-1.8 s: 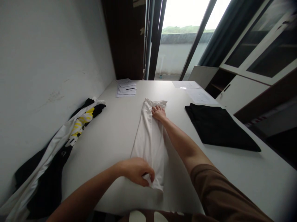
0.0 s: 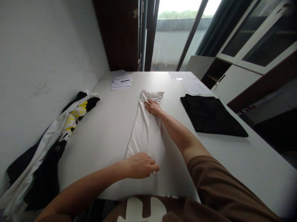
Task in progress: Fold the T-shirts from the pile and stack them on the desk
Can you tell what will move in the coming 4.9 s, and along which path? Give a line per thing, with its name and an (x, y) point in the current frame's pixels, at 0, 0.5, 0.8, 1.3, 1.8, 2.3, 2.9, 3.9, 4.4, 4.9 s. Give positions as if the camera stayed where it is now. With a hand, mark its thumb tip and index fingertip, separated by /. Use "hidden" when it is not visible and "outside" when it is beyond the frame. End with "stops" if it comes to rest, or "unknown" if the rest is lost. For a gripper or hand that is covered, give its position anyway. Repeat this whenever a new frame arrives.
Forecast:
white T-shirt: (147, 129) (147, 129) (148, 129) (149, 129) (149, 129) (149, 129) (154, 120) (152, 144) (149, 131) (148, 130)
left hand: (149, 173)/(155, 172) (140, 141)/(139, 137) (136, 138)/(134, 139) (139, 144)/(139, 144) (125, 138)/(136, 137) (130, 145)/(139, 131) (141, 143)/(146, 138) (143, 131)/(146, 130) (139, 108)/(142, 110) unknown
right hand: (146, 106)/(144, 103) (153, 102)/(153, 101) (154, 103)/(154, 100) (161, 105)/(159, 104) (162, 137)/(155, 129) (151, 164)/(141, 152) (158, 131)/(153, 134) (159, 133)/(154, 132) (155, 110)/(155, 113) (157, 110)/(155, 107)

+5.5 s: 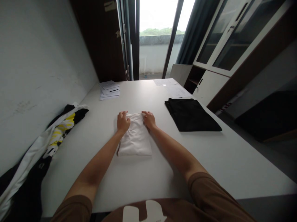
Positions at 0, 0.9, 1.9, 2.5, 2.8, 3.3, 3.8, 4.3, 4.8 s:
left hand: (129, 119)/(129, 113) (135, 130)/(135, 122) (143, 167)/(150, 154) (142, 164)/(149, 154) (135, 147)/(136, 136) (132, 138)/(133, 129) (131, 125)/(130, 119) (125, 124)/(123, 119) (131, 128)/(131, 121)
right hand: (146, 116)/(142, 112) (138, 121)/(138, 116) (133, 128)/(130, 123) (140, 120)/(140, 115) (135, 125)/(134, 119) (141, 120)/(142, 114) (140, 122)/(140, 116) (140, 122)/(140, 116) (137, 124)/(138, 118)

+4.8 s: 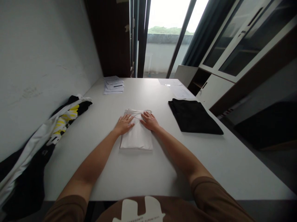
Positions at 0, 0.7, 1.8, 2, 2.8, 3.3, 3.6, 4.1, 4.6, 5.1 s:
left hand: (134, 124)/(134, 117) (133, 124)/(133, 116) (139, 129)/(141, 121) (139, 128)/(140, 120) (133, 122)/(132, 116) (139, 120)/(139, 114) (137, 116)/(135, 111) (137, 118)/(135, 112) (134, 117)/(133, 112) (137, 118)/(135, 113)

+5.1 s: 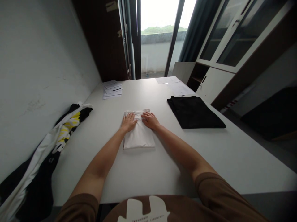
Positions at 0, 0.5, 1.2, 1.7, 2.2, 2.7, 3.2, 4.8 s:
left hand: (137, 120)/(135, 114) (145, 139)/(146, 130) (154, 163)/(161, 151) (154, 164)/(161, 149) (154, 163)/(161, 149) (142, 137)/(145, 135) (129, 127)/(128, 121) (130, 128)/(129, 122)
right hand: (142, 120)/(140, 116) (143, 119)/(141, 115) (137, 125)/(133, 120) (134, 120)/(132, 114) (139, 117)/(138, 112) (148, 115)/(151, 114) (139, 119)/(140, 109) unknown

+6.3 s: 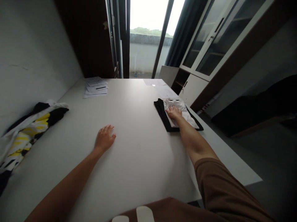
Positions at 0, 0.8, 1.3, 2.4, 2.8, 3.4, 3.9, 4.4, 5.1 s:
black T-shirt with yellow and white print: (20, 148) (7, 166) (56, 147) (111, 137) (103, 142) (91, 171) (117, 173) (93, 148) hidden
left hand: (113, 134)/(113, 127) (61, 133)/(59, 126) (73, 126)/(72, 127) (103, 108)/(104, 109) (96, 102)/(92, 105) (97, 134)/(104, 130) (100, 148)/(97, 148) outside unknown
right hand: (166, 109)/(169, 107) (143, 118)/(143, 116) (127, 120)/(126, 118) (139, 108)/(138, 108) (128, 117)/(127, 118) (133, 92)/(130, 94) (141, 89)/(145, 88) (164, 57)/(171, 65) unknown

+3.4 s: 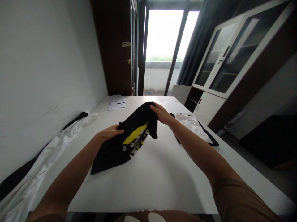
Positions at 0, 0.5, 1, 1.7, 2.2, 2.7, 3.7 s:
black T-shirt with yellow and white print: (131, 139) (144, 139) (137, 123) (145, 88) (141, 125) (139, 147) (136, 141)
left hand: (125, 131)/(128, 131) (125, 142)/(123, 142) (93, 78)/(96, 81) (54, 12)/(72, 30) unknown
right hand: (150, 105)/(148, 106) (155, 103)/(158, 103) (169, 87)/(174, 90) (222, 28)/(215, 41) unknown

